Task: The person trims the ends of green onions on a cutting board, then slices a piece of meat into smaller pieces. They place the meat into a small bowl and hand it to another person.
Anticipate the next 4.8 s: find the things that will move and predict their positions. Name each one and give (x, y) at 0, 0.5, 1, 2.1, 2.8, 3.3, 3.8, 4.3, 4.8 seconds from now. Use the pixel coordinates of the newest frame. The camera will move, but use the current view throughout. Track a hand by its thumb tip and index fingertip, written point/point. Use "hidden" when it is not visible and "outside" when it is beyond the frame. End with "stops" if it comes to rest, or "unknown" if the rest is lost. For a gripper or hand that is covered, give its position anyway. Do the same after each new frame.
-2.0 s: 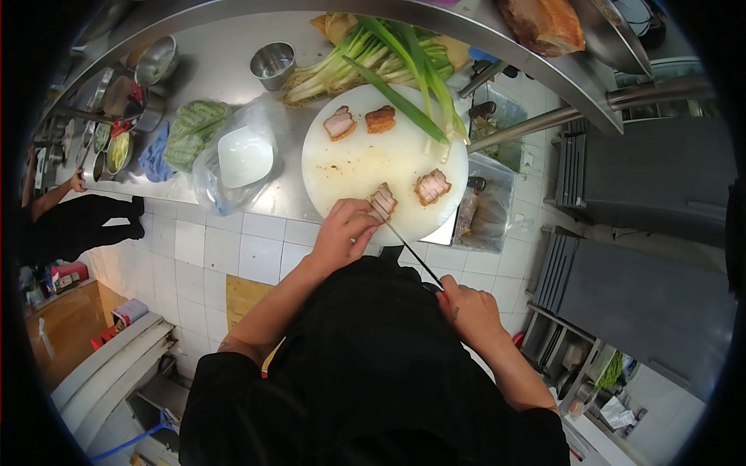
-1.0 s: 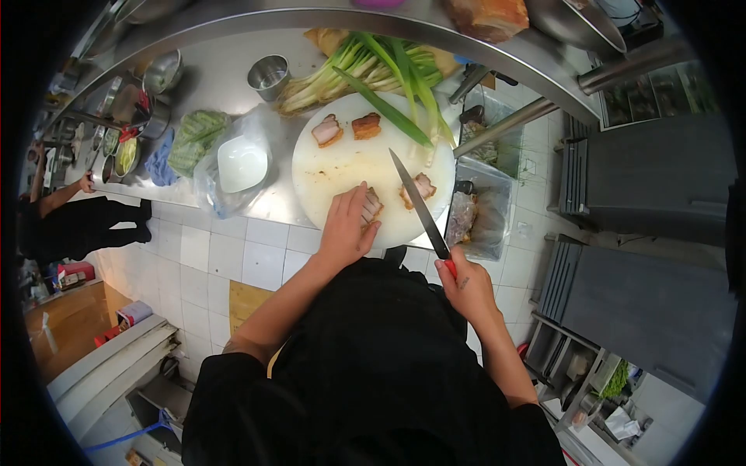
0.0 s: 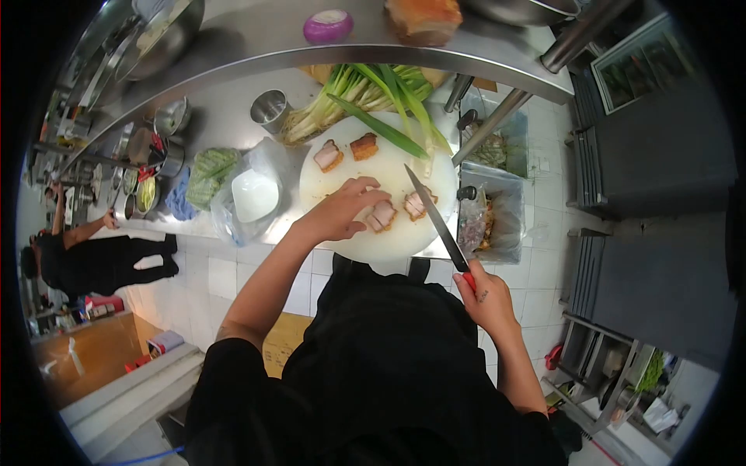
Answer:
red-handled knife: (443, 231) (373, 257) (370, 246) (353, 242) (364, 262) (365, 268) (337, 225) (364, 273) (351, 260)
pale pork belly piece: (329, 155) (329, 160) (337, 225) stops
left hand: (361, 226)/(387, 199) (327, 175)/(324, 141) (336, 242)/(328, 211) (331, 243)/(333, 231) (326, 246)/(325, 233) stops
right hand: (457, 277)/(468, 275) (381, 296)/(394, 292) (387, 290)/(396, 286) (372, 279)/(378, 274) (385, 305)/(393, 300) (383, 308)/(393, 305) (357, 264)/(367, 261) (382, 313)/(392, 310) (370, 300)/(380, 297)

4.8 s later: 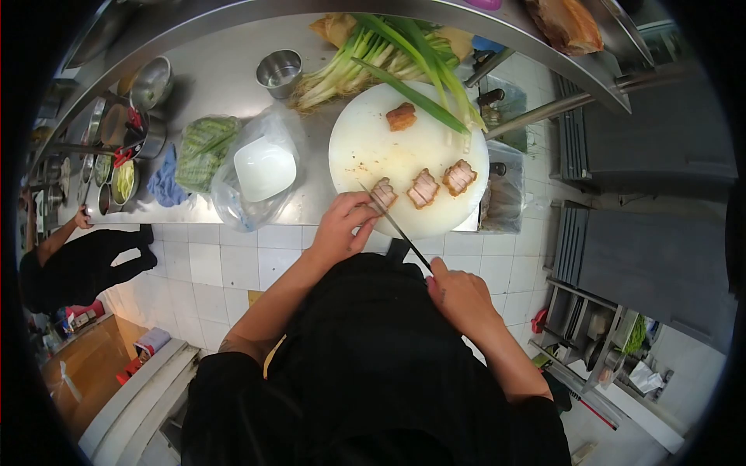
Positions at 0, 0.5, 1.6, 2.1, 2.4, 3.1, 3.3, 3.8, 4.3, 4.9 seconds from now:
red-handled knife: (406, 239) (406, 197) (467, 222) (476, 227) (478, 233) (446, 229) (428, 225) (429, 245) (425, 241) (398, 212)
pale pork belly piece: (381, 196) (382, 197) (380, 203) (358, 133) stops
browned pork belly piece: (401, 116) (401, 116) (401, 116) (401, 116) (401, 116) (387, 204) stops
left hand: (372, 220)/(375, 214) (379, 227)/(375, 202) (364, 207)/(393, 196) (345, 142)/(375, 127) (350, 139)/(384, 116) (388, 217)/(394, 184) (384, 223)/(373, 186) (384, 223)/(375, 195) (383, 223)/(380, 198) (382, 222)/(380, 199)
right hand: (430, 279)/(440, 275) (425, 246)/(439, 243) (471, 270)/(483, 276) (476, 272)/(487, 278) (478, 280)/(488, 287) (460, 275)/(471, 275) (448, 268)/(459, 266) (455, 286)/(464, 283) (450, 282)/(458, 277) (423, 253)/(430, 247)

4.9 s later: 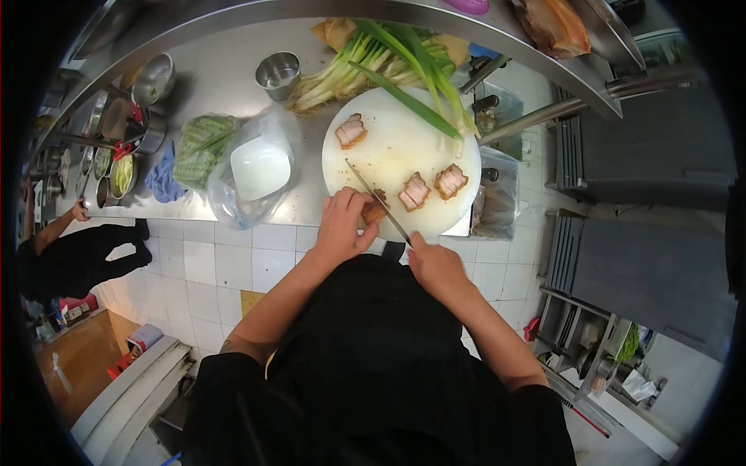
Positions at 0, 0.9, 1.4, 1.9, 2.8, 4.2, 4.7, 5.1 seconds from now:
red-handled knife: (388, 214) (409, 250) (383, 218) (376, 210) (404, 255) (379, 210) (480, 264) (489, 255)
right hand: (412, 255)/(420, 250) (435, 292)/(443, 288) (406, 257)/(414, 252) (401, 252)/(408, 247) (428, 297)/(437, 292) (403, 253)/(411, 242) (485, 295)/(491, 302) (498, 287)/(502, 269)

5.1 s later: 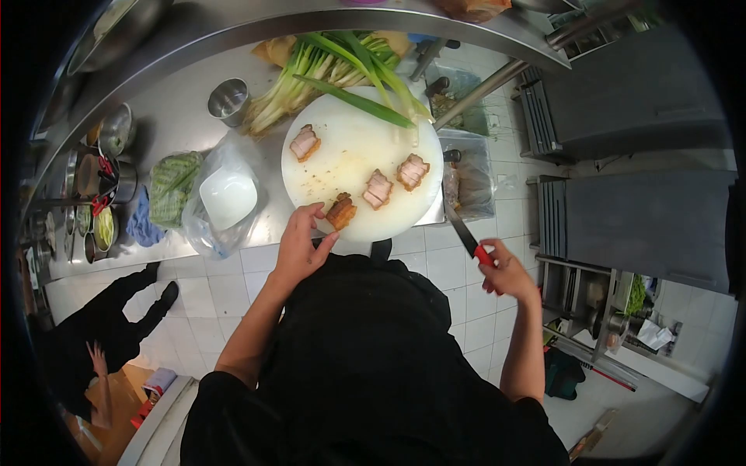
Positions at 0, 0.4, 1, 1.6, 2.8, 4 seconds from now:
red-handled knife: (465, 236) (449, 203) (453, 196) stops
browned pork belly piece: (340, 211) (338, 212) (338, 216) (301, 143) stops
left hand: (334, 235)/(321, 206) (331, 239)/(320, 205) (343, 233)/(322, 210) (302, 160)/(282, 135) (301, 172)/(282, 153) (302, 167)/(285, 150)
right hand: (480, 267)/(481, 248) (460, 204)/(464, 200) (356, 205)/(325, 196) (322, 143)/(296, 114) (323, 145)/(315, 125) (324, 148)/(311, 130)

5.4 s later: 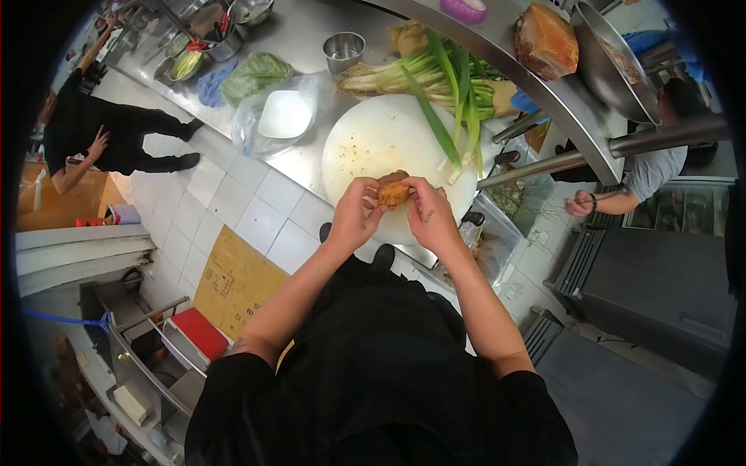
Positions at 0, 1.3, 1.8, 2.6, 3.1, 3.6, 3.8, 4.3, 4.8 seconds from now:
pale pork belly piece: (394, 178) (418, 178) (437, 187) (435, 187) (436, 187) (435, 186) (436, 185) (345, 120) hidden
browned pork belly piece: (393, 192) (421, 192) (435, 200) (432, 201) (433, 201) (432, 201) (432, 201) (352, 146) (298, 120)
left hand: (384, 207)/(376, 185) (413, 211)/(403, 184) (431, 218)/(422, 191) (425, 222)/(419, 191) (426, 223)/(420, 191) (423, 221)/(419, 191) (423, 219)/(421, 190) (335, 164)/(320, 124) (283, 126)/(282, 104)
right hand: (414, 205)/(407, 182) (429, 224)/(438, 180) (446, 231)/(452, 191) (443, 227)/(452, 189) (442, 228)/(453, 190) (441, 227)/(452, 190) (436, 226)/(451, 191) (347, 168)/(357, 121) (286, 112)/(300, 101)

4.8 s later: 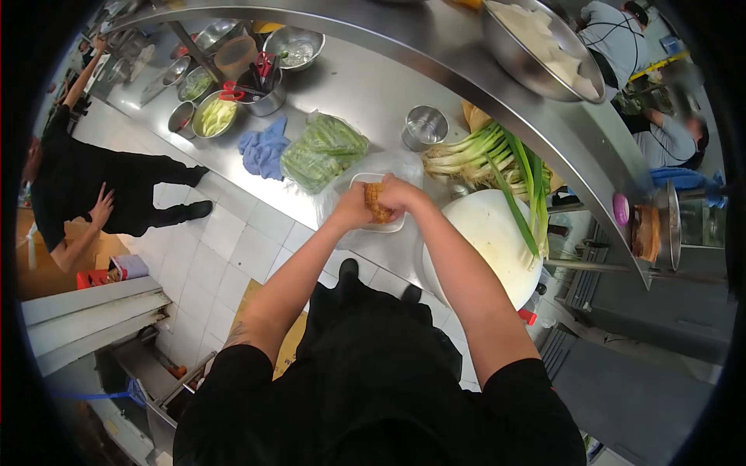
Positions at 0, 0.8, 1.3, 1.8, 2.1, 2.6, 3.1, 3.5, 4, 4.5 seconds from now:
browned pork belly piece: (378, 202) (378, 201) (374, 198) (360, 193) (329, 194) (300, 180) (203, 130) (203, 130) hidden hidden
small white square bowl: (377, 205) (377, 203) (374, 200) (362, 202) (329, 203) (298, 184) (204, 128) (204, 128) hidden hidden
blue cloth: (263, 149) (263, 149) (263, 149) (263, 149) (263, 149) (263, 149) (263, 149) (263, 149) (263, 149) (257, 163)
left hand: (375, 216)/(364, 186) (370, 216)/(360, 182) (283, 309)/(278, 293) (328, 401)/(324, 397) (326, 394)/(322, 391) (274, 372)/(271, 369) (250, 325)/(248, 316) (345, 276)/(355, 260) (262, 194)/(264, 165) (260, 154)/(256, 147)
right hand: (381, 203)/(385, 184) (401, 222)/(405, 232) (391, 221)/(386, 232) (391, 223)/(389, 235) (363, 227)/(363, 239) (325, 196)/(331, 215) (397, 246)/(406, 253) (390, 253)/(395, 241) (500, 310)/(506, 296) (489, 373)/(492, 366)

